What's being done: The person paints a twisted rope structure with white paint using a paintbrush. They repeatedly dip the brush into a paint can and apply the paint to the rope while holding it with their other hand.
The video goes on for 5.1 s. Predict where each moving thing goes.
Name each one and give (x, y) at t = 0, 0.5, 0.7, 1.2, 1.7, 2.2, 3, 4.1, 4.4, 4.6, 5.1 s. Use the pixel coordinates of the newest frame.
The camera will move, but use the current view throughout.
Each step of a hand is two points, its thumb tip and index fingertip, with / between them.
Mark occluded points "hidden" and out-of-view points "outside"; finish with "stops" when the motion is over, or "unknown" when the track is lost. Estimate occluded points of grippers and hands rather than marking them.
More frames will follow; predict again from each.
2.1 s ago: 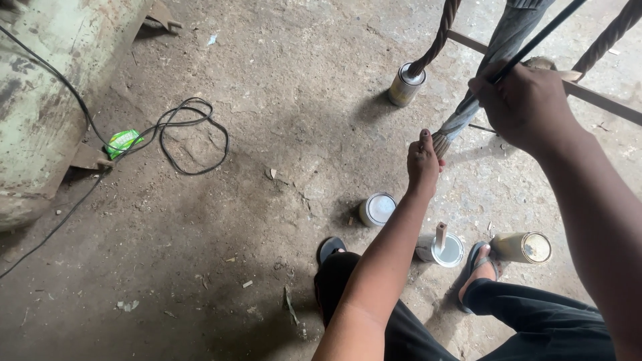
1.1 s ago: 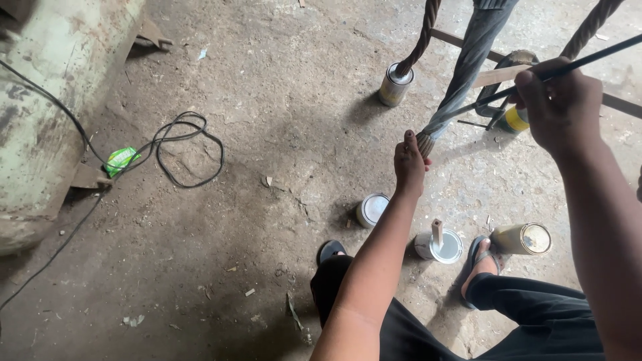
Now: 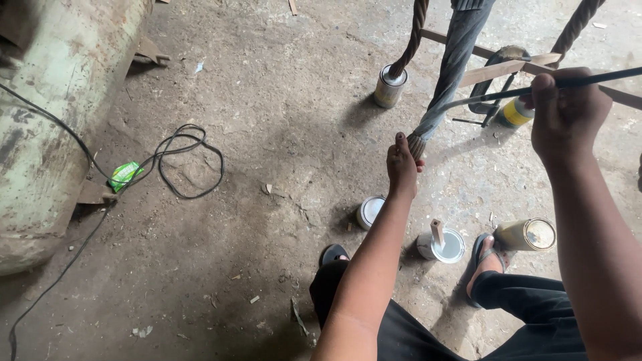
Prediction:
long thin dark paintbrush: (537, 88) (527, 99) (497, 97) (468, 63) (523, 87) (558, 135) (484, 248) (533, 121) (509, 101) (503, 98) (487, 101)
right hand: (543, 73)/(541, 79) (513, 89)/(511, 96) (462, 100)/(466, 100) (443, 82)/(458, 96) (498, 85)/(503, 89) (549, 124)/(547, 138) (472, 245)/(471, 242) (529, 114)/(518, 132) (479, 103)/(476, 113) (472, 103)/(470, 111) (475, 94)/(478, 103)

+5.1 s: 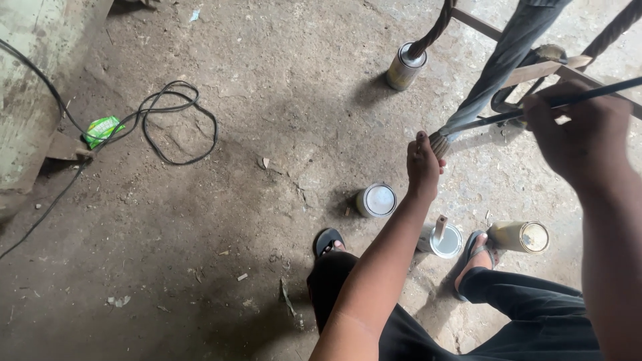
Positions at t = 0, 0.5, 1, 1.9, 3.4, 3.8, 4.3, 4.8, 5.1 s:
long thin dark paintbrush: (544, 106) (543, 104) (541, 114) (546, 126) (551, 145) (561, 163) (567, 157) (587, 151) (569, 160)
left hand: (419, 133)/(428, 142) (419, 133)/(430, 143) (418, 133)/(429, 142) (419, 133)/(430, 143) (421, 139)/(432, 149) (422, 140)/(433, 151) stops
right hand: (531, 97)/(533, 108) (536, 92)/(534, 100) (527, 109)/(531, 110) (522, 123)/(529, 122) (558, 134)/(553, 144) (572, 158)/(567, 159) (563, 153)/(561, 154) (608, 147)/(595, 148) (562, 155)/(558, 156)

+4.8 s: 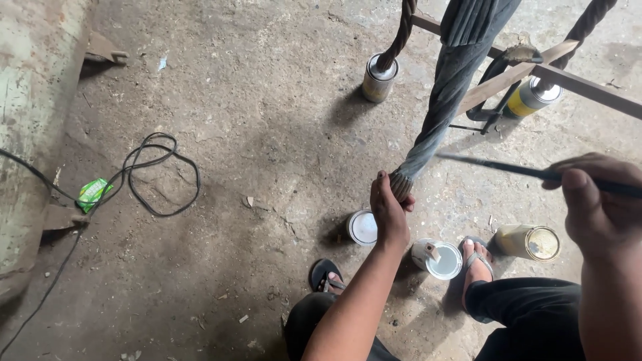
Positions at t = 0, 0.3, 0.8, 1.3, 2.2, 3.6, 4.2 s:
long thin dark paintbrush: (550, 175) (527, 190) (521, 188) (548, 173) (539, 165) (399, 138) (446, 119)
right hand: (570, 172)/(560, 170) (518, 187)/(517, 185) (518, 181)/(517, 186) (563, 172)/(557, 165) (559, 161)/(548, 163) (378, 164)/(385, 164) (408, 143)/(412, 143)

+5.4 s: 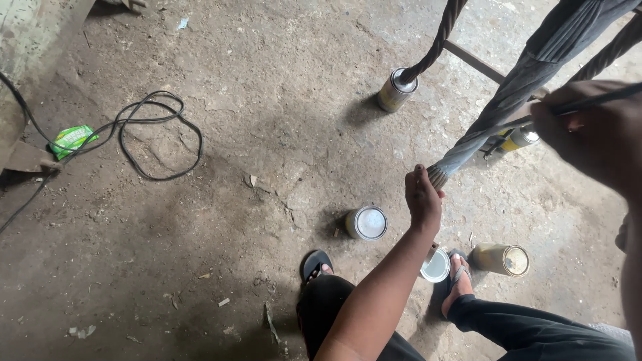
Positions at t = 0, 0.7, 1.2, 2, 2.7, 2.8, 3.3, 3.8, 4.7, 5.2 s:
long thin dark paintbrush: (557, 109) (569, 165) (578, 131) (536, 98) (582, 150) (573, 162) (586, 195) (565, 226) (535, 233) (557, 219)
right hand: (534, 104)/(543, 118) (519, 152)/(526, 151) (531, 119)/(536, 135) (507, 102)/(513, 136) (535, 127)/(549, 138) (524, 138)/(537, 155) (557, 158)/(562, 170) (546, 187)/(543, 186) (515, 192)/(511, 190) (542, 176)/(534, 177)

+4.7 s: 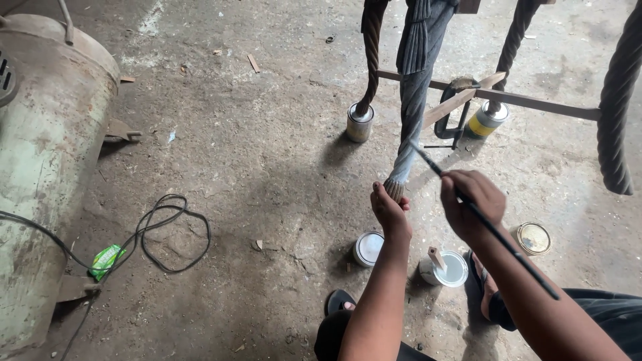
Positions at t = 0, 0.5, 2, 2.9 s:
long thin dark paintbrush: (473, 209) (484, 190) (479, 271) (503, 270)
right hand: (443, 179)/(440, 178) (455, 159)/(452, 161) (466, 269)/(464, 263) (482, 273)/(476, 268)

